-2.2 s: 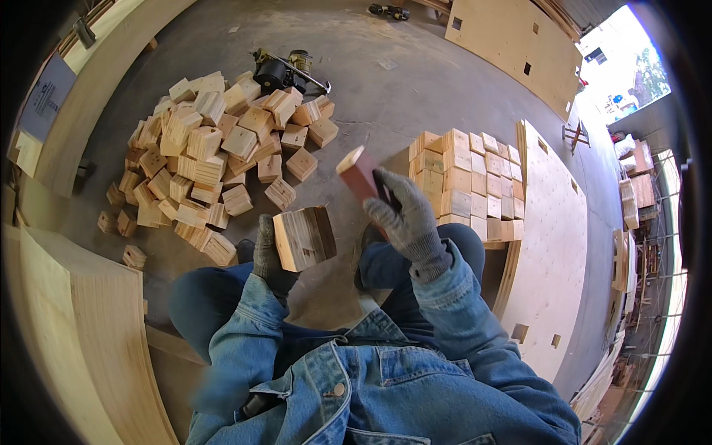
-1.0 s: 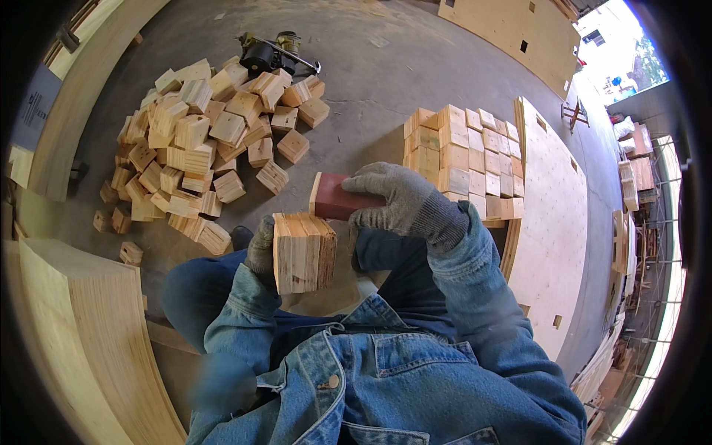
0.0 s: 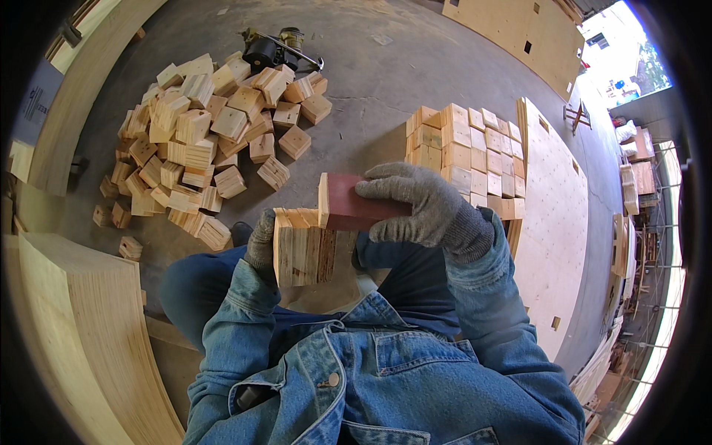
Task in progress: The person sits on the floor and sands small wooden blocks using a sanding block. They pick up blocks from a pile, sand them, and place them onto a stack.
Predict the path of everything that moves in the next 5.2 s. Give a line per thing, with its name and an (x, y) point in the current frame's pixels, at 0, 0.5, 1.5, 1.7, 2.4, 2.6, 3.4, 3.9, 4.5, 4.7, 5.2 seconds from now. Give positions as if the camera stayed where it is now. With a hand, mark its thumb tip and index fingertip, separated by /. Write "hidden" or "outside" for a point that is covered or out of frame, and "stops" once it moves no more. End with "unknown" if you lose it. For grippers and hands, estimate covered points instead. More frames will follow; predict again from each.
red sandpaper sanding block: (360, 202) (359, 199) (370, 194) (361, 206) (358, 212) (371, 197) (319, 203) (333, 191) (346, 218) (313, 202) (384, 161)
layered wooden block: (305, 247) (306, 248) (304, 248) (305, 250) (303, 251) (303, 248) (313, 251) (290, 222) (304, 235) (321, 250) (290, 225)
left hand: (257, 210)/(306, 215) (263, 213)/(310, 218) (256, 212)/(307, 217) (265, 216)/(311, 217) (262, 216)/(304, 217) (264, 219)/(306, 214) (303, 242)/(303, 203) (281, 222)/(277, 186) (299, 237)/(290, 195) (315, 246)/(308, 201) (276, 227)/(270, 189)
right hand: (378, 241)/(360, 187) (375, 238)/(358, 185) (382, 232)/(370, 183) (378, 239)/(363, 192) (374, 242)/(359, 197) (379, 226)/(372, 187) (331, 228)/(332, 188) (341, 216)/(347, 183) (354, 245)/(359, 204) (324, 229)/(328, 189) (394, 162)/(399, 140)

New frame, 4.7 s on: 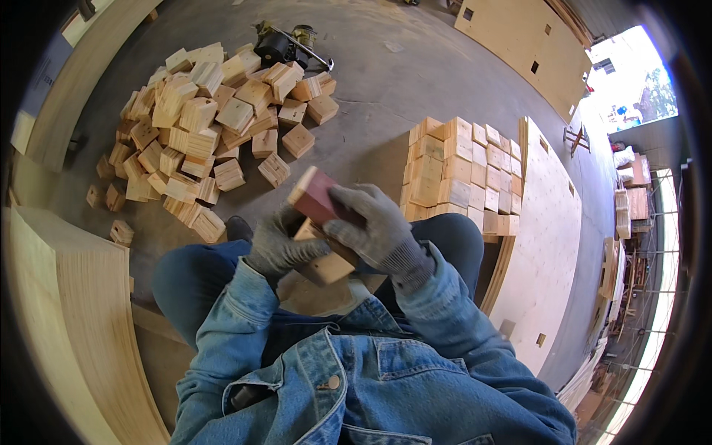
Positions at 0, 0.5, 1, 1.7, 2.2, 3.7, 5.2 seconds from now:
red sandpaper sanding block: (324, 202) (404, 171) (498, 169) (479, 209) stops
layered wooden block: (325, 251) (293, 223) (282, 208) (283, 214) (306, 207) (287, 220) (410, 227)
left hand: (320, 247)/(315, 202) (283, 224)/(278, 185) (235, 194)/(256, 186) (242, 197)/(251, 200) (267, 191)/(273, 189) (248, 190)/(270, 187) (229, 214)/(252, 210)
right hand: (331, 231)/(337, 191) (407, 171)/(411, 149) (499, 169)/(506, 163) (471, 209)/(487, 212) (482, 189)/(497, 187) (300, 236)/(313, 186) (409, 236)/(402, 235)

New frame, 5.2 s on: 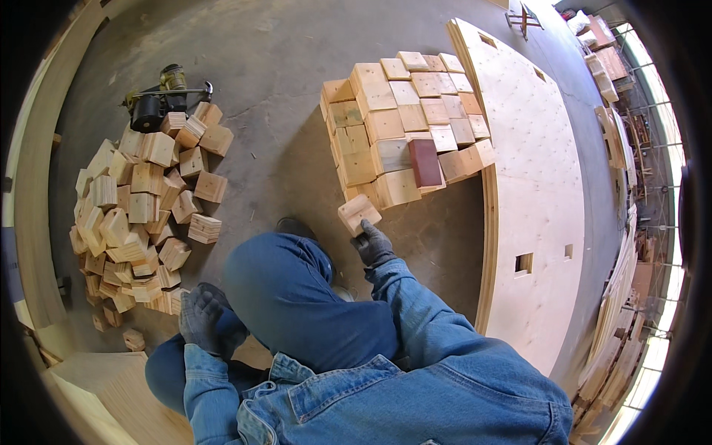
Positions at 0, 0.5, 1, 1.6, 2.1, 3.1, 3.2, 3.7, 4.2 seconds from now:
red sandpaper sanding block: (425, 162) (425, 162) (425, 162) (425, 162) (424, 159) (442, 161) (441, 160) (446, 163) (417, 123)
layered wooden block: (358, 215) (364, 203) (364, 199) (364, 199) (364, 199) (364, 199) (364, 199) (364, 199) hidden
layered wooden block: (204, 229) (204, 229) (204, 229) (204, 229) (204, 229) (204, 229) (205, 228) (212, 237) (185, 246)
left hand: (181, 301)/(194, 289) (186, 288)/(202, 286) (188, 287)/(203, 282) (217, 288)/(219, 284) (208, 294)/(203, 285) (221, 249)/(187, 238) (222, 247)/(188, 236) (223, 249)/(203, 243) (172, 261)/(184, 238)
right hand: (366, 221)/(361, 220) (371, 208)/(361, 214) (367, 207)/(359, 212) (400, 231)/(399, 231) (420, 179)/(444, 158) (434, 176)/(456, 161) (433, 175)/(453, 162) (439, 177)/(460, 167) (416, 141)/(420, 118)

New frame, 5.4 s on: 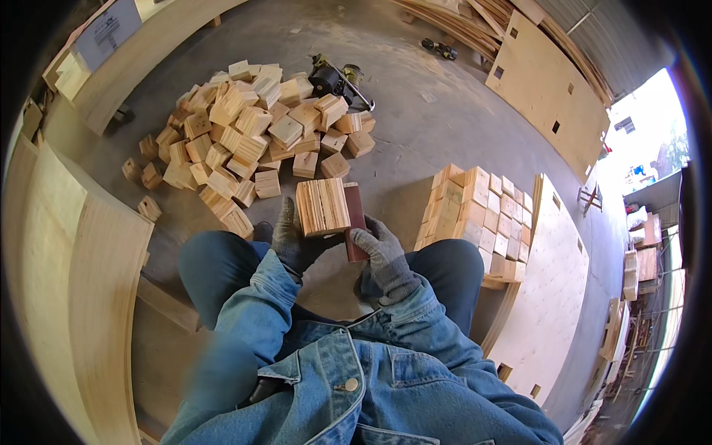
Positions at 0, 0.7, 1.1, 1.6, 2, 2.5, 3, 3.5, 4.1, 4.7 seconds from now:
red sandpaper sanding block: (355, 221) (352, 203) (361, 210) (342, 201) (336, 219) (336, 219) (330, 219) (346, 198) (360, 176) (359, 184)
layered wooden block: (323, 207) (325, 205) (326, 208) (325, 203) (324, 200) (323, 196) (322, 196) (323, 204) (335, 212) (337, 210)
left hand: (286, 196)/(327, 191) (302, 197)/(326, 190) (316, 200)/(332, 197) (310, 194)/(333, 192) (301, 194)/(327, 188) (300, 195)/(326, 188) (296, 194)/(325, 190) (301, 195)/(328, 192) stops
right hand: (353, 231)/(357, 217) (348, 237)/(369, 198) (349, 236)/(373, 198) (339, 222)/(353, 185) (333, 235)/(344, 198) (335, 239)/(344, 201) (330, 240)/(341, 201) (346, 216)/(358, 183) (352, 194)/(369, 167) (352, 205)/(369, 175)

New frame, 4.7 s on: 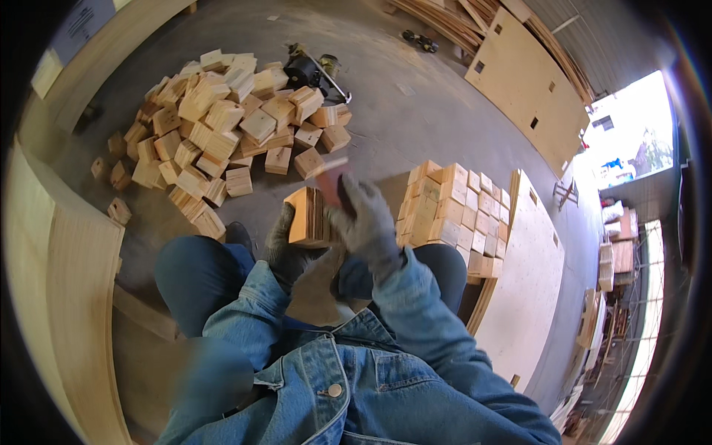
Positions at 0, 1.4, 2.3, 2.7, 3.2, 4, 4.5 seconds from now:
red sandpaper sanding block: (335, 188) (317, 186) (319, 191) (317, 226) (310, 222) (331, 195) (375, 172)
layered wooden block: (311, 217) (297, 215) (299, 217) (300, 208) (301, 211) (306, 221) (314, 228)
right hand: (328, 212)/(346, 179) (314, 211)/(330, 179) (316, 217)/(334, 183) (315, 249)/(331, 210) (309, 248)/(324, 206) (324, 221)/(339, 187) (366, 185)/(383, 160)

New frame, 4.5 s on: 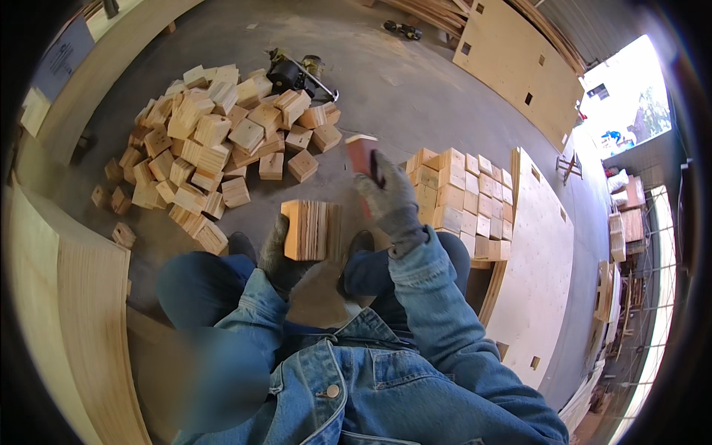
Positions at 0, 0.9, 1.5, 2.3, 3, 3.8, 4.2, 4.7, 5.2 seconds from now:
red sandpaper sanding block: (364, 168) (360, 216) (354, 225) (341, 224) (341, 171) (327, 225) (327, 196) stops
layered wooden block: (309, 230) (309, 232) (318, 225) (295, 215) (309, 226) (297, 219) (305, 230) stops
left hand: (274, 214)/(307, 208) (286, 218)/(310, 214) (292, 234)/(299, 198) (257, 209)/(292, 198) (282, 215)/(308, 206) (278, 212)/(300, 204) (287, 218)/(305, 210) (290, 217)/(310, 211) (283, 214)/(309, 209)
right hand: (355, 182)/(371, 155) (361, 213)/(363, 200) (371, 222)/(347, 217) (338, 231)/(349, 205) (335, 188)/(351, 161) (332, 243)/(342, 213) (324, 217)/(337, 187) stops

